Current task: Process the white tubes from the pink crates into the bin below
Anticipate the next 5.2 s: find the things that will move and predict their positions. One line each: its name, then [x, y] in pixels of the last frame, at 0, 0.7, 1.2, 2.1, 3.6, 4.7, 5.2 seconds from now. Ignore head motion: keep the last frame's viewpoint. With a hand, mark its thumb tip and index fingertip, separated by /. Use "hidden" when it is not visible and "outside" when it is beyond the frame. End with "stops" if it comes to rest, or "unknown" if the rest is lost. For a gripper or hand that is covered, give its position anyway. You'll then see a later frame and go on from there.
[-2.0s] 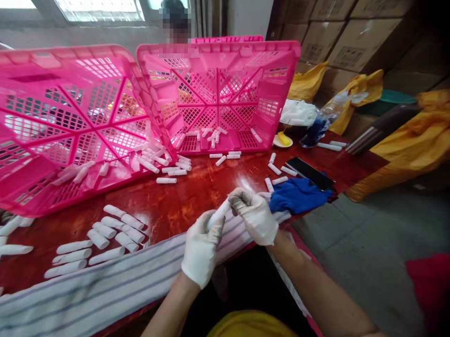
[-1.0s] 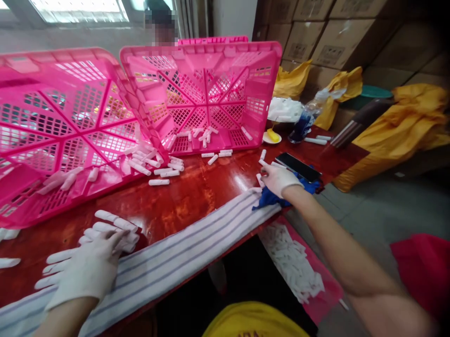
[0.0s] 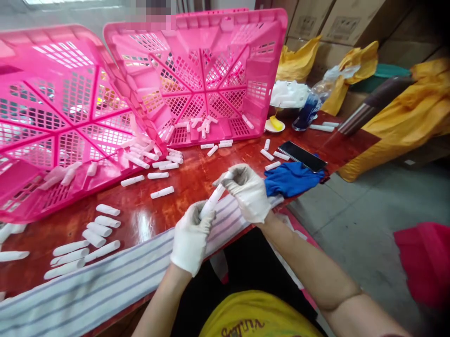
white tube: [162, 193] [162, 193] [164, 181] [213, 197] hidden hidden hidden
white tube: [158, 175] [158, 175] [158, 175] [158, 175] [173, 182] [206, 203] hidden
left hand: [214, 210]/[211, 209] [216, 208]/[221, 220] [167, 181]/[163, 176] [206, 204]/[212, 213] [177, 182]/[174, 182] [208, 215]/[216, 223] unknown
right hand: [221, 181]/[231, 176] [216, 191]/[218, 197] [281, 164]/[280, 164] [219, 175]/[228, 178] unknown

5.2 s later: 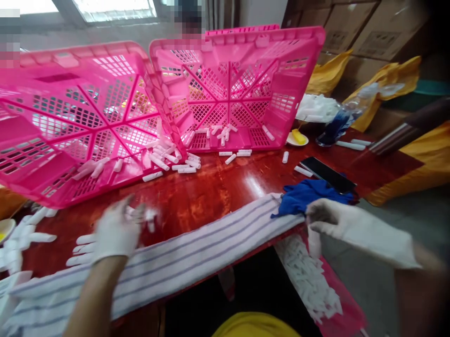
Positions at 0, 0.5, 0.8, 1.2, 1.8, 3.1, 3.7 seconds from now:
white tube: [285, 157] [285, 157] [285, 157] [285, 157] [285, 157] [285, 157] [273, 157]
white tube: [303, 171] [300, 169] [279, 175] [241, 186] hidden hidden hidden
white tube: hidden hidden hidden [203, 207] [222, 211] hidden hidden
white tube: hidden hidden hidden hidden [175, 221] [176, 222] [193, 200]

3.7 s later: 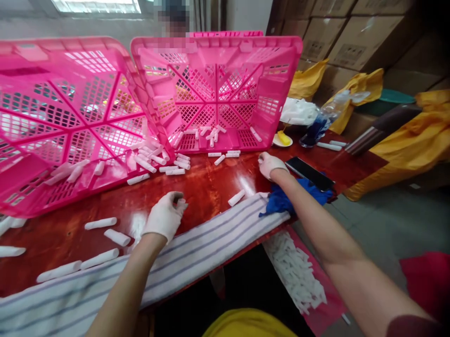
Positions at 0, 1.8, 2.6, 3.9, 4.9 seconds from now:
white tube: [181, 203] [216, 215] hidden hidden hidden
white tube: hidden [151, 242] [167, 227] [210, 215] [290, 219]
right hand: [257, 164]/[258, 160] [225, 199]/[226, 202] [253, 163]/[250, 158] [219, 198]/[219, 199] [279, 214]/[281, 211]

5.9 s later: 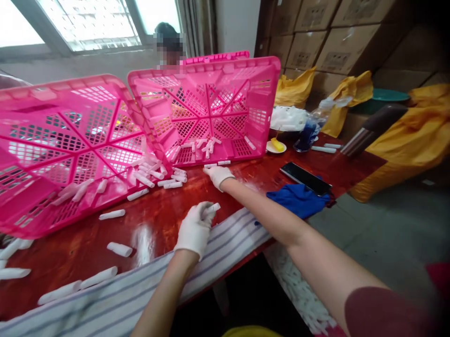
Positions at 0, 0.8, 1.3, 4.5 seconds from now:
white tube: [212, 209] [213, 226] [213, 217] hidden
left hand: [214, 211]/[213, 206] [216, 228]/[221, 235] [210, 228]/[220, 237] [153, 165]/[154, 166]
right hand: [208, 174]/[207, 172] [215, 207]/[221, 203] [222, 195]/[222, 219] [181, 152]/[184, 153]

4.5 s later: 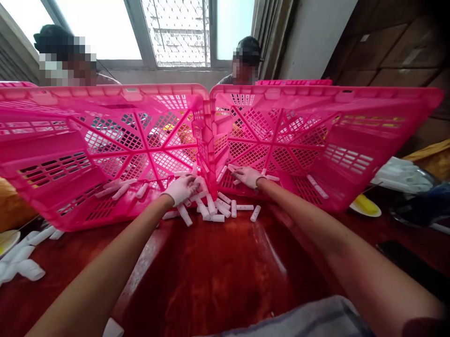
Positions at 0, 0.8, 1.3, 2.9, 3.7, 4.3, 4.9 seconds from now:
white tube: hidden [206, 294] outside outside hidden hidden hidden
white tube: hidden hidden hidden hidden hidden [274, 326] outside
white tube: hidden hidden hidden [313, 282] [313, 282] [312, 279] outside
left hand: [200, 183]/[199, 182] [206, 306]/[211, 290] outside/[246, 309] outside outside [265, 322]/[264, 294] outside
right hand: [232, 175]/[232, 175] [294, 299]/[290, 290] outside/[329, 326] outside unknown

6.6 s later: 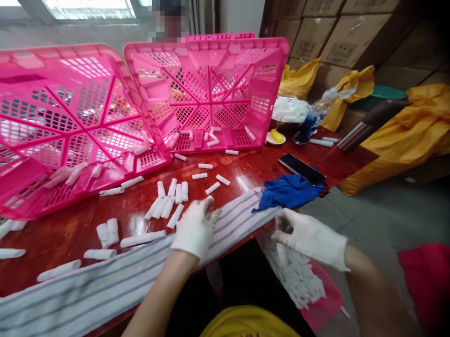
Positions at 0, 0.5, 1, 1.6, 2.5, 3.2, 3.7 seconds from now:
white tube: [207, 202] [200, 201] [218, 198] [230, 221] hidden hidden hidden
white tube: [212, 188] [212, 188] [212, 188] [212, 188] [212, 202] hidden hidden
white tube: [187, 218] [187, 218] [187, 218] [187, 218] [198, 209] [212, 212] [217, 210]
left hand: [223, 210]/[218, 202] [203, 202]/[198, 197] [215, 209]/[220, 219] [224, 218]/[231, 236] [204, 212]/[203, 207] [210, 221]/[218, 232] [221, 218]/[220, 221]
right hand: [265, 222]/[270, 219] [222, 177]/[222, 176] [221, 182]/[227, 184] [241, 208]/[241, 211] [216, 186]/[216, 193] [221, 186]/[220, 195] [226, 192]/[231, 196]

